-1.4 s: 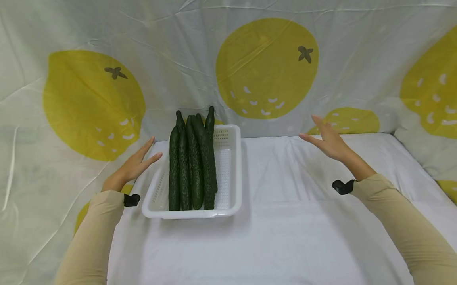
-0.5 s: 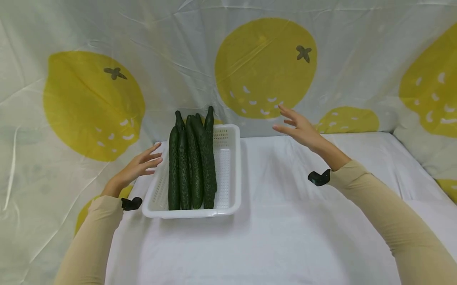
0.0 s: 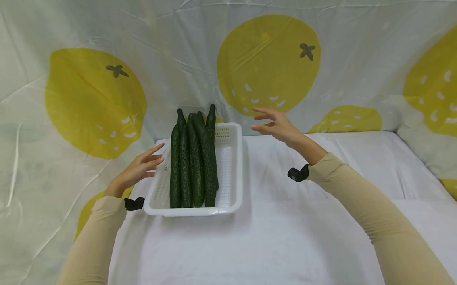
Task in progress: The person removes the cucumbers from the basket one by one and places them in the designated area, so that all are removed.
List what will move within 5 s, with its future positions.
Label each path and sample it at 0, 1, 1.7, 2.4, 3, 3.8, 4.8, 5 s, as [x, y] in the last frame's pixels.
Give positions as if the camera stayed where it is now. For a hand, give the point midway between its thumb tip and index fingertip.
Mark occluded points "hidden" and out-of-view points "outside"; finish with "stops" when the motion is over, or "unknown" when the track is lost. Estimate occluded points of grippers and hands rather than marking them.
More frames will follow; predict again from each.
right hand: [248, 118] [213, 131] [201, 136] [198, 139] [195, 141] [195, 143] [198, 137] [200, 135]

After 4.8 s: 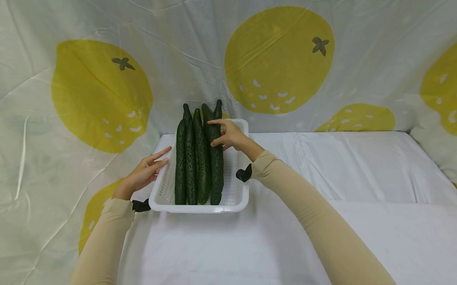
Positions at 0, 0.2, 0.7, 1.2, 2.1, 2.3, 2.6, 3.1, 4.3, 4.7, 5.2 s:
long dark green cucumber: [216, 154] [217, 152] [224, 147] [236, 146] [257, 151] [260, 152] [266, 155] [270, 162] [269, 170] stops
right hand: [204, 133] [206, 131] [214, 124] [228, 120] [248, 124] [252, 125] [258, 127] [263, 136] [261, 148] stops

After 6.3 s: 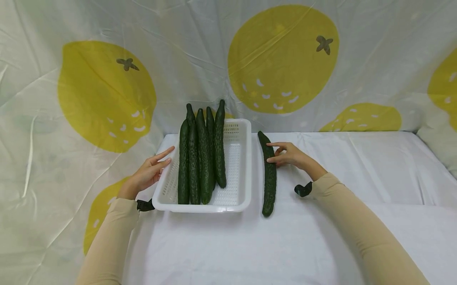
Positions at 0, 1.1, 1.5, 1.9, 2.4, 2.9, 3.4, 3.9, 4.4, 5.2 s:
right hand: [264, 152] [259, 126] [246, 122] [235, 120] [223, 122] [214, 127] [211, 130] [211, 132] stops

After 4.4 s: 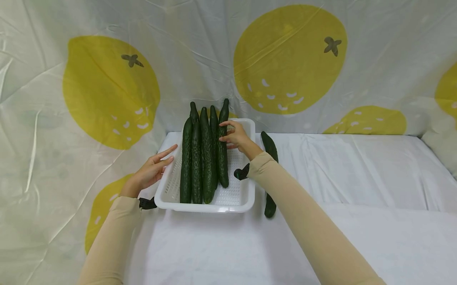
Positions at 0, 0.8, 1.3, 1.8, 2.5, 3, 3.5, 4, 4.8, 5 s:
long dark green cucumber: [223, 143] [222, 144] [221, 145] [222, 142] [225, 139] [235, 135] [250, 142] [264, 149] [286, 166] [288, 170]
right hand: [215, 132] [213, 133] [212, 132] [213, 129] [217, 123] [229, 116] [243, 121] [257, 128] [278, 147] [280, 151]

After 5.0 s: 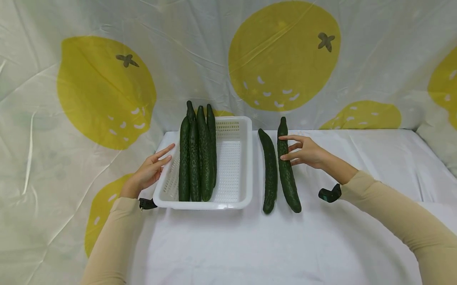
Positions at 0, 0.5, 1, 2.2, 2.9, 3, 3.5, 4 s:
long dark green cucumber: [285, 165] [285, 168] [284, 168] [283, 170] [286, 171] [287, 176] stops
right hand: [277, 148] [278, 152] [278, 153] [275, 156] [278, 157] [278, 157] [280, 148] [268, 134]

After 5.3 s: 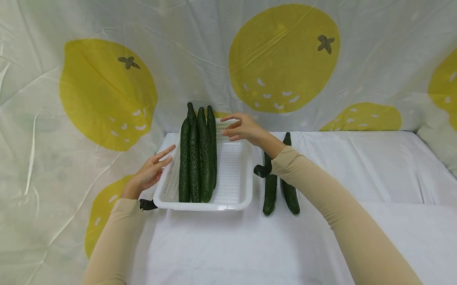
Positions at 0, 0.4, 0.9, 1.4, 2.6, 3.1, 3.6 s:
right hand: [216, 126] [204, 133] [197, 142] [195, 146] [197, 145] [195, 142] [200, 132]

